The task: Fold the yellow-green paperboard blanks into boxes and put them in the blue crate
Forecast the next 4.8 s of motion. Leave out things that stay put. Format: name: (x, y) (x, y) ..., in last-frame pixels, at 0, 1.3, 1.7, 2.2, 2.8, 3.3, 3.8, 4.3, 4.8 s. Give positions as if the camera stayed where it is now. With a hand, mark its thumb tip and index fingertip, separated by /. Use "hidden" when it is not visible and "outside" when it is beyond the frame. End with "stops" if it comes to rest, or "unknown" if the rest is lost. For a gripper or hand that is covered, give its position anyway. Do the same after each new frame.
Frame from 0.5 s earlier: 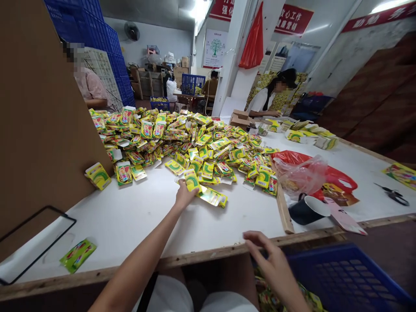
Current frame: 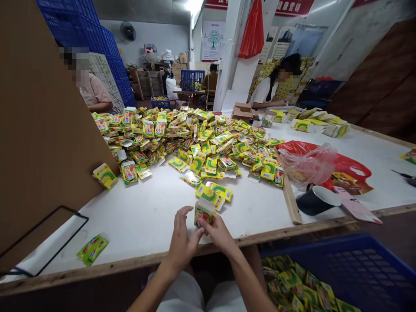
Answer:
yellow-green paperboard box: (204, 215) (209, 227) (210, 228) (215, 227) hidden hidden hidden hidden hidden
yellow-green paperboard box: (210, 197) (210, 197) (210, 197) (210, 197) (214, 215) (202, 227) (201, 231) (199, 226) (200, 222)
left hand: (202, 229)/(197, 211) (207, 215)/(208, 214) (205, 212)/(207, 211) (207, 214)/(211, 211) (212, 212)/(211, 201) (200, 219)/(203, 218) (200, 220)/(203, 217) (200, 214)/(202, 213) (199, 215)/(203, 215)
right hand: (199, 215)/(199, 210) (212, 213)/(209, 212) (211, 209)/(209, 210) (223, 216)/(220, 216) (232, 222)/(231, 215) (208, 215)/(204, 215) (206, 218)/(202, 217) (205, 211)/(203, 213) (205, 212)/(203, 216)

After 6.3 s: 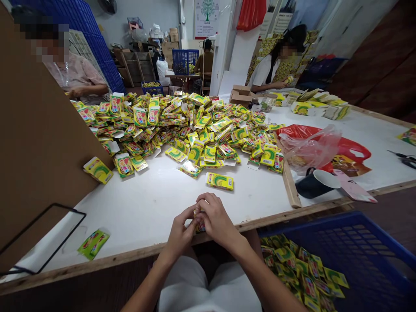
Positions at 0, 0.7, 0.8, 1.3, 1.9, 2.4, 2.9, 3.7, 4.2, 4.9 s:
yellow-green paperboard box: (200, 224) (204, 220) (205, 221) (237, 222) hidden hidden hidden hidden hidden hidden
yellow-green paperboard box: (220, 181) (220, 181) (220, 181) (220, 181) (207, 188) (203, 216) (199, 220) stops
left hand: (201, 217)/(204, 204) (201, 211)/(202, 213) (201, 213)/(203, 214) (198, 214)/(197, 204) (195, 205)/(187, 196) (203, 214)/(200, 202) (196, 207)/(197, 207) (196, 203)/(198, 204) (196, 209)/(197, 207) (195, 210)/(196, 209)
right hand: (205, 214)/(197, 215) (206, 210)/(204, 210) (206, 209)/(204, 211) (240, 211)/(232, 210) (208, 193)/(206, 186) (209, 203)/(203, 202) (202, 206)/(198, 206) (200, 199)/(200, 205) (201, 207)/(200, 208) (201, 207)/(200, 208)

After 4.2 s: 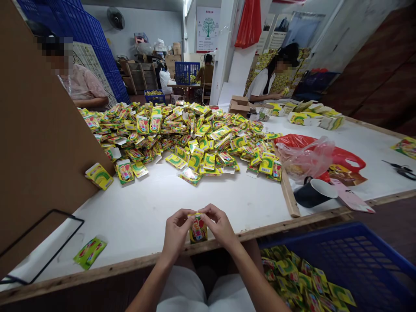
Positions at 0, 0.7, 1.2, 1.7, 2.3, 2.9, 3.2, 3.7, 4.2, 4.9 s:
yellow-green paperboard box: (190, 176) (190, 176) (190, 176) (190, 176) (190, 176) (190, 176) (190, 176) (190, 176) (193, 180) (200, 226)
left hand: (196, 217)/(196, 215) (194, 219)/(195, 217) (195, 214)/(196, 216) (193, 216)/(193, 214) (193, 218)/(186, 210) (192, 216)/(186, 214) (192, 216)/(186, 211) (195, 217)/(199, 213) (188, 177)/(184, 177) (198, 217)/(197, 211)
right hand: (200, 215)/(200, 216) (200, 215)/(199, 216) (199, 214)/(198, 215) (199, 216)/(197, 215) (194, 212)/(192, 215) (195, 208)/(190, 213) (196, 211)/(189, 217) (214, 215)/(211, 216) unknown

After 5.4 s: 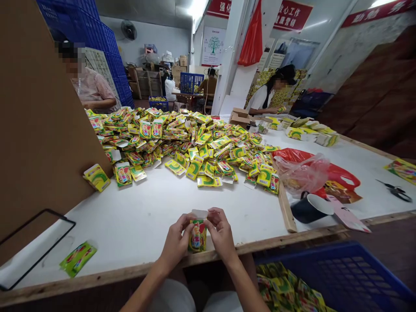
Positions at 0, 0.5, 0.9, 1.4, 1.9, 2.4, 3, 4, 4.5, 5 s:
yellow-green paperboard box: (198, 235) (195, 237) (195, 238) (194, 238) (222, 240) hidden hidden hidden hidden hidden
yellow-green paperboard box: (209, 181) (209, 181) (209, 181) (209, 181) (209, 181) (206, 182) (199, 235) (198, 238) (271, 266) hidden
left hand: (194, 225)/(197, 219) (194, 224)/(197, 223) (194, 222)/(196, 223) (195, 229)/(194, 218) (197, 238)/(198, 220) (191, 232)/(195, 227) (196, 234)/(196, 219) (197, 223)/(199, 222) (193, 226)/(194, 221) (188, 223)/(184, 213)
right hand: (205, 220)/(206, 214) (201, 223)/(197, 222) (200, 220)/(198, 223) (201, 227)/(201, 218) (235, 236)/(230, 233) (210, 180)/(214, 189) (206, 224)/(207, 219) (203, 220)/(202, 223) (246, 224)/(246, 227) (207, 184)/(204, 180)

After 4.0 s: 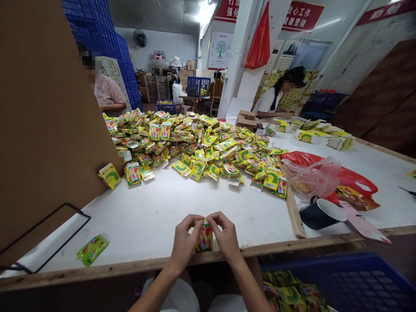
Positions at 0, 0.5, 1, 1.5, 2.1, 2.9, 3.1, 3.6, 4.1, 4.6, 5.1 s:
yellow-green paperboard box: (204, 237) (277, 268) hidden hidden hidden hidden hidden hidden hidden hidden hidden
yellow-green paperboard box: (214, 172) (214, 172) (213, 179) (205, 233) (205, 237) (275, 255) hidden hidden hidden hidden hidden
yellow-green paperboard box: (133, 174) (133, 174) (133, 174) (133, 174) (133, 174) (133, 174) (134, 170) (160, 215) stops
yellow-green paperboard box: (154, 132) (154, 132) (154, 132) (154, 132) (154, 132) (154, 132) (154, 132) (154, 132) (158, 129) (184, 167) (171, 198)
left hand: (203, 221)/(205, 220) (199, 224)/(200, 220) (194, 221)/(191, 211) (202, 227)/(203, 222) (203, 224)/(204, 222) (169, 185)/(164, 177) (156, 172)/(146, 166) (162, 153)/(149, 137) (162, 144)/(163, 135) (178, 176)/(184, 168) (180, 155)/(175, 150)
right hand: (209, 219)/(208, 222) (252, 224)/(251, 228) (213, 185)/(210, 180) (212, 221)/(209, 219) (209, 222)/(206, 220) (274, 241)/(271, 238) (299, 262)/(296, 255) (228, 215)/(225, 213) (226, 211)/(225, 211) stops

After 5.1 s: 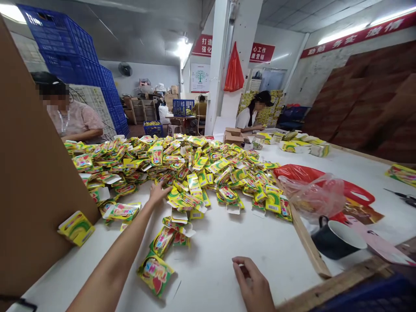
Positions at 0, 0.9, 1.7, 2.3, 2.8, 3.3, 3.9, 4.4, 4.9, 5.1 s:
bunch of yellow-green paperboard boxes: (185, 199) (203, 226) stops
yellow-green paperboard box: hidden (128, 167) outside outside outside outside outside outside outside outside
left hand: (171, 185)/(164, 180) (140, 171)/(127, 164) (210, 306)/(200, 260) outside/(209, 278) (205, 301)/(206, 276) (201, 309)/(205, 283) outside/(203, 300) outside/(204, 289) (202, 290)/(205, 276) (204, 288)/(219, 297)
right hand: (235, 263)/(232, 264) (237, 265)/(235, 263) (221, 284)/(219, 268) (227, 297)/(221, 280) outside/(216, 290) (216, 305)/(213, 297) outside/(217, 305) (207, 296)/(209, 288) (216, 303)/(203, 302) outside/(206, 310)

